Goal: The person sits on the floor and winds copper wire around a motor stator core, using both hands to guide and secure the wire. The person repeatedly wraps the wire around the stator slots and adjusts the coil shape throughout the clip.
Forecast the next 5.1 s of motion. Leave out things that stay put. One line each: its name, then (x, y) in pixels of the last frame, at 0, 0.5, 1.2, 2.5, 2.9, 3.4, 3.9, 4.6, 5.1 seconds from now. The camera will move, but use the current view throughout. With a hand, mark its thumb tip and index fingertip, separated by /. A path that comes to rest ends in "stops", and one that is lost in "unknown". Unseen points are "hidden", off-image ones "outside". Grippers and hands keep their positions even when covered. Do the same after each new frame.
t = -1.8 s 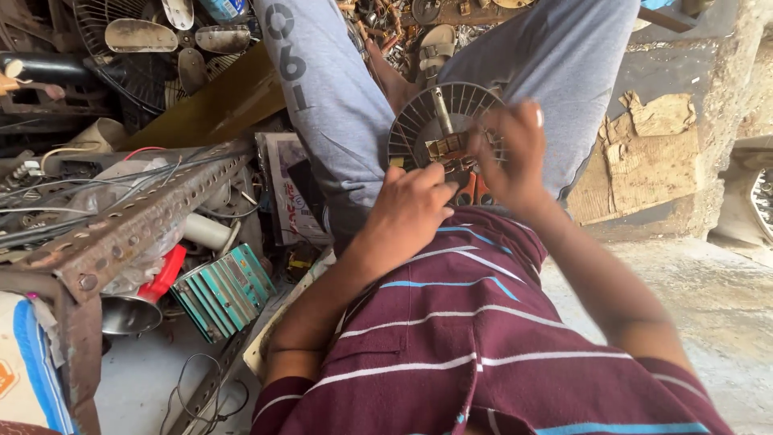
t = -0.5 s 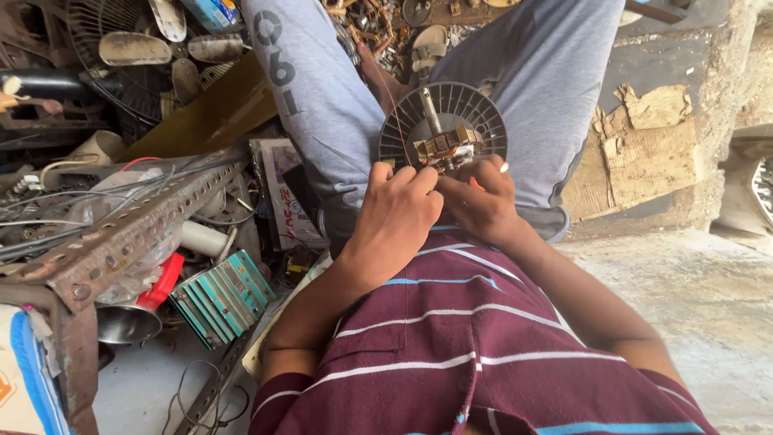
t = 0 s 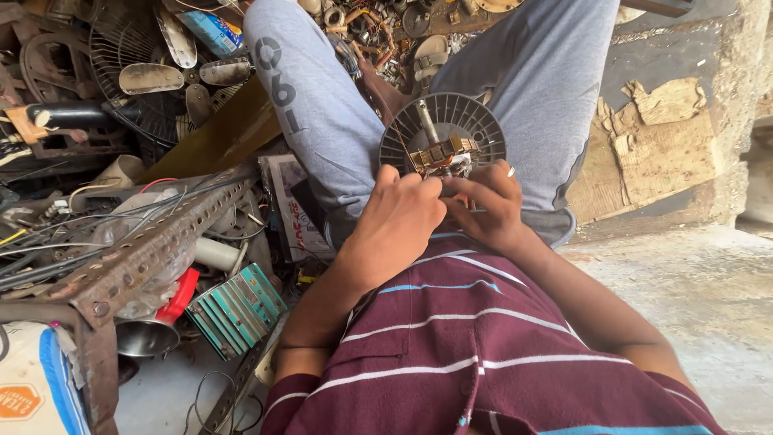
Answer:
thin copper wire: (400, 138) (405, 128) hidden hidden (387, 151) (398, 146) (407, 142) (393, 165) (394, 167)
left hand: (434, 211)/(428, 222) (442, 195)/(431, 206) (411, 120)/(401, 121) (415, 156)/(405, 156) (421, 199)/(417, 205) (433, 118)/(419, 114) (379, 125)/(370, 129) (430, 220)/(427, 221) (439, 91)/(430, 89)
right hand: (447, 201)/(444, 187) (452, 199)/(441, 184) (453, 102)/(435, 124) (450, 103)/(437, 129) (447, 197)/(445, 183) (446, 181)/(451, 180) (466, 142)/(453, 135) (443, 197)/(434, 187) (463, 151)/(462, 143)

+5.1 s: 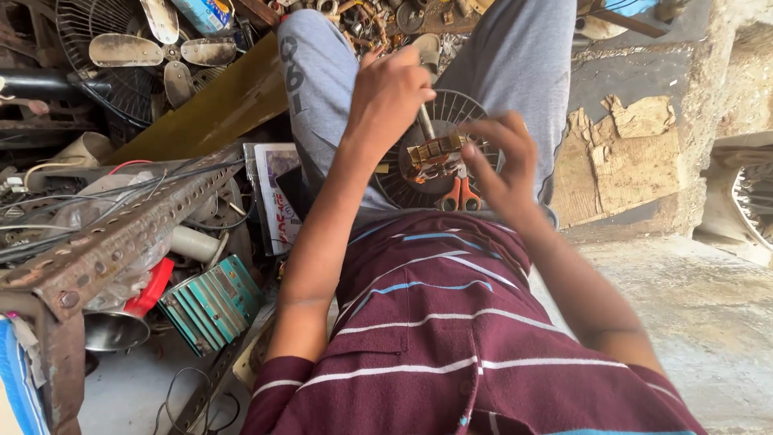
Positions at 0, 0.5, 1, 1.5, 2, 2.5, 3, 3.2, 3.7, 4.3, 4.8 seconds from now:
motor stator with metal shaft: (436, 150) (436, 153) (437, 150) (433, 152) (448, 149) (434, 152) (438, 153) (457, 150) (436, 152) (457, 148) (437, 149)
left hand: (440, 87)/(432, 83) (433, 211)/(430, 214) (435, 79)/(424, 84) (440, 215)/(437, 207) (449, 108)/(440, 116) (400, 95)/(385, 99) (419, 207)/(417, 210) (445, 138)/(445, 142) (415, 160)/(405, 161) (460, 103)/(450, 115) (421, 172)/(412, 170)
right hand: (463, 148)/(462, 141) (448, 181)/(442, 166) (457, 157)/(464, 153) (450, 134)/(444, 126) (446, 179)/(441, 177) (461, 114)/(437, 134) (441, 198)/(430, 185) (444, 179)/(448, 172) (439, 101)/(430, 132) (446, 179)/(448, 175) (445, 104)/(433, 134)

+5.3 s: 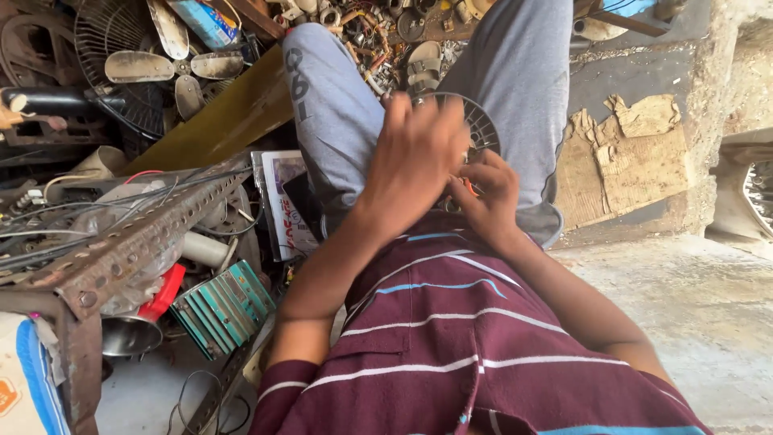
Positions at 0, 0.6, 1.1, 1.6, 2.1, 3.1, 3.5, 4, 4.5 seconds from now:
motor stator with metal shaft: (438, 149) (436, 150) (446, 148) (433, 146) (449, 148) (454, 145) (437, 148) (459, 152) (434, 148)
left hand: (451, 141)/(445, 150) (439, 206)/(434, 208) (448, 103)/(441, 109) (428, 192)/(423, 184) (448, 95)/(443, 107) (454, 94)/(443, 107) (411, 146)/(398, 150) (445, 140)/(444, 143) (407, 139)/(398, 144)
right hand: (448, 183)/(451, 171) (452, 115)/(438, 128) (452, 173)/(458, 168) (449, 109)/(436, 123) (449, 176)/(452, 170) (450, 173)/(451, 169) (443, 101)/(431, 129) (447, 179)/(453, 171) (441, 103)/(429, 137)

